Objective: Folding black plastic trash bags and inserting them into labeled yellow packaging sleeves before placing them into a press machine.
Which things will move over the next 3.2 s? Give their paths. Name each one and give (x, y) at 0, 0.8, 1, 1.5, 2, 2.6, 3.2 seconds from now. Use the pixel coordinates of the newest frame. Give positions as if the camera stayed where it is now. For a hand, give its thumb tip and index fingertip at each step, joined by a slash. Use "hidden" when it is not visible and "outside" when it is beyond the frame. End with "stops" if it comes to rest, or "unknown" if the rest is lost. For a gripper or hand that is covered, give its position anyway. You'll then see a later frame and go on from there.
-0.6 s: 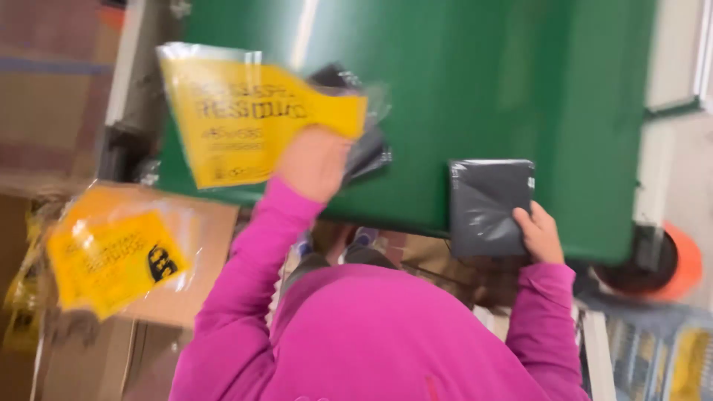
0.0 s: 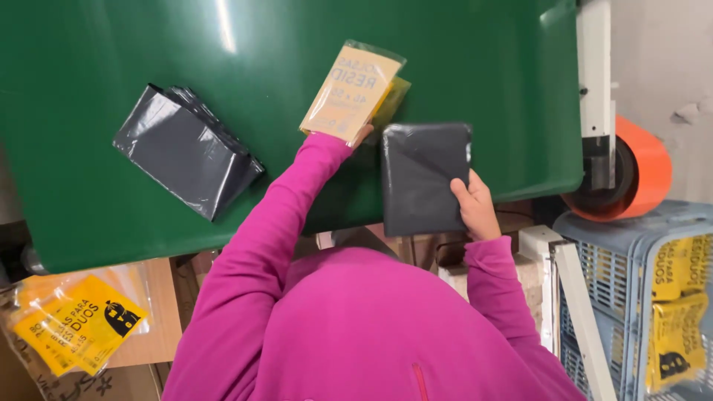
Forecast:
yellow printed packaging sleeve: (354, 92) (343, 91) (345, 91) (330, 83) (340, 69) (400, 98) (400, 98)
folded black trash bag: (426, 178) (418, 164) (388, 177) (370, 169) (370, 172) hidden hidden
stack of black trash bags: (187, 150) (187, 150) (187, 150) (187, 150) (187, 150) (187, 150) (196, 175)
left hand: (369, 128)/(365, 111) (368, 121)/(363, 116) (376, 129)/(368, 111) (367, 119)/(360, 107) (317, 152)/(310, 147) (249, 156)/(240, 143) (145, 145)/(131, 131)
right hand: (454, 180)/(451, 159) (445, 165)/(440, 150) (414, 171)/(410, 157) (396, 144)/(398, 139) (401, 121)/(402, 131) (465, 114)/(468, 121) (209, 146)/(214, 119)

